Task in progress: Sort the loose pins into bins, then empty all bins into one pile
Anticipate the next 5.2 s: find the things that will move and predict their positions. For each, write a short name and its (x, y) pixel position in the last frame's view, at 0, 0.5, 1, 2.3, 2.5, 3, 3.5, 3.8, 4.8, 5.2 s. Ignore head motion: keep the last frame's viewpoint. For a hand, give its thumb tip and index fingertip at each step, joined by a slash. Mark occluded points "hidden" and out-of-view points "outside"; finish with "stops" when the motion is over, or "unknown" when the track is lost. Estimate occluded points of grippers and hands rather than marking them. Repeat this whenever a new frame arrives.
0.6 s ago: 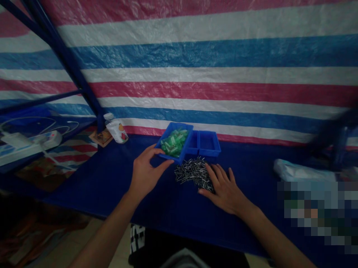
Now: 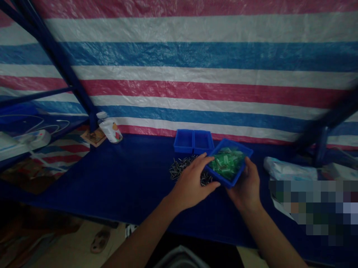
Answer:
blue plastic bin: (228, 162) (223, 157) (212, 149) (211, 141) (189, 138) (161, 138) (168, 141) stops
bunch of small green packets: (228, 162) (216, 157) (192, 166) (196, 170) (196, 170) (196, 170) (196, 170) (196, 170) (199, 166) (194, 168)
left hand: (216, 182)/(214, 161) (194, 194)/(188, 159) (196, 193)/(185, 155) (202, 180)/(193, 155) (187, 159)/(180, 155) (164, 146)/(157, 144) (166, 151)/(161, 141) (165, 151)/(158, 138) (192, 154)/(191, 142) (191, 161)/(190, 164)
right hand: (245, 156)/(230, 148) (226, 155)/(244, 151) (204, 162)/(224, 145) (225, 143)/(240, 130) (211, 142)/(217, 125) (210, 149)/(213, 142) (209, 153)/(209, 147) (214, 151)/(219, 143) (208, 153)/(207, 148) (193, 163)/(193, 160)

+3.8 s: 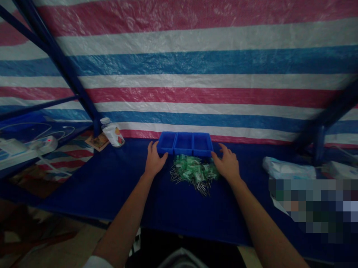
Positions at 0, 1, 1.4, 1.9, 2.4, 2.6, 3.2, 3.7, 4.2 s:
left hand: (166, 153)/(159, 142) (191, 155)/(190, 144) (191, 162)/(190, 165) (191, 160)/(189, 160) (187, 164)/(192, 160) (190, 163)/(193, 161) (192, 161)/(190, 162) (188, 161)/(192, 159) (175, 150)/(178, 153)
right hand: (213, 152)/(218, 144) (207, 154)/(205, 149) (192, 164)/(192, 161) (196, 161)/(197, 165) (202, 157)/(201, 156) (198, 159)/(202, 149) (194, 163)/(195, 165) (206, 161)/(197, 158) (206, 155)/(202, 156)

